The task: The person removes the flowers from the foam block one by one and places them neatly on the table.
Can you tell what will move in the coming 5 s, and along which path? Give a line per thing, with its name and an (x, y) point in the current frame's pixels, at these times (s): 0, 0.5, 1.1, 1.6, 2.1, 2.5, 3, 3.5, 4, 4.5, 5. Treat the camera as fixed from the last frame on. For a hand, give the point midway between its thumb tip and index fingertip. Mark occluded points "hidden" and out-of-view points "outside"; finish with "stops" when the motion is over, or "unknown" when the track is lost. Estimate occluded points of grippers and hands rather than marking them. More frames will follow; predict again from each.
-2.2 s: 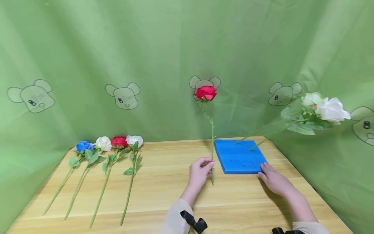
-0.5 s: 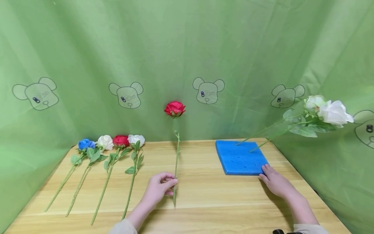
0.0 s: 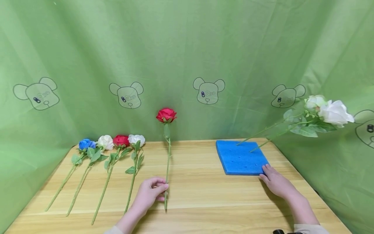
red artificial rose: (169, 144) (161, 152) (157, 161) (157, 162) (161, 163) stops
left hand: (178, 182) (171, 188) (168, 190) (165, 187) (164, 189) (164, 182) (175, 166) (193, 154) (208, 147) (218, 145) (234, 144)

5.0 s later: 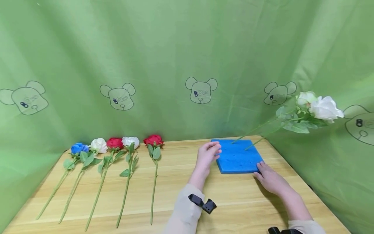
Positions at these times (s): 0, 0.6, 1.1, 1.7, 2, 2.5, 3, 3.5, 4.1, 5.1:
pale green artificial rose: (279, 117) (279, 117) (279, 117) (279, 117) (277, 116) (277, 116) (278, 117) (274, 114) (262, 109) (268, 110)
left hand: (228, 143) (241, 141) (246, 141) (245, 139) (245, 138) (247, 139) (246, 139) stops

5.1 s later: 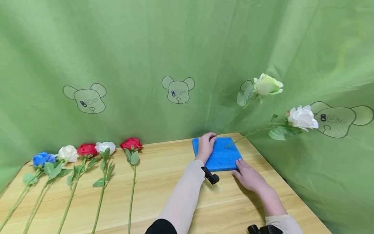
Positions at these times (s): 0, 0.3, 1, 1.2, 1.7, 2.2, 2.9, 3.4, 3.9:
pale green artificial rose: (245, 108) (235, 101) (231, 98) (231, 98) (226, 99) (226, 101) (217, 111) (211, 123) (207, 135)
left hand: (225, 135) (224, 135) (223, 136) (222, 137) (220, 140) (221, 145) (222, 157) (225, 170) (223, 179)

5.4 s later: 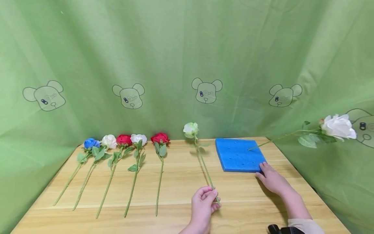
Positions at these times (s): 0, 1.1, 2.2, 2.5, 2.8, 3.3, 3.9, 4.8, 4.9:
pale green artificial rose: (201, 157) (184, 163) (178, 164) stops
left hand: (224, 188) (205, 188) (194, 192) (192, 194) (188, 196) (185, 195) (187, 184) (212, 154) (215, 152)

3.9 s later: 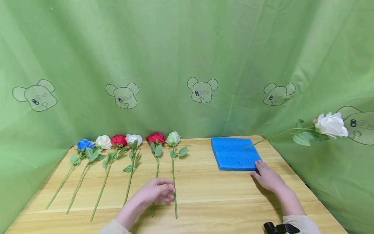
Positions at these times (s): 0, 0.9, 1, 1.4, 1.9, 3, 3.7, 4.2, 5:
large white artificial rose: (299, 129) (299, 129) (299, 129) (299, 129) (299, 129) (299, 129) (299, 129) (299, 130) (298, 138)
left hand: (183, 183) (208, 153) (211, 151) (221, 145) (230, 143) (249, 141) (258, 143) (259, 145) (258, 147)

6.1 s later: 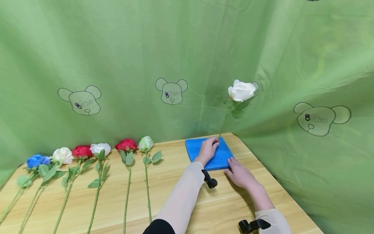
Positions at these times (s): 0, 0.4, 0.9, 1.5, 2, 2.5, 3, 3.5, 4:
large white artificial rose: (231, 110) (232, 105) (232, 101) (226, 99) (223, 100) (212, 109) (207, 119) (197, 130) (191, 140)
left hand: (228, 141) (227, 138) (226, 138) (225, 140) (227, 146) (222, 155) (221, 163) (219, 172) (216, 180)

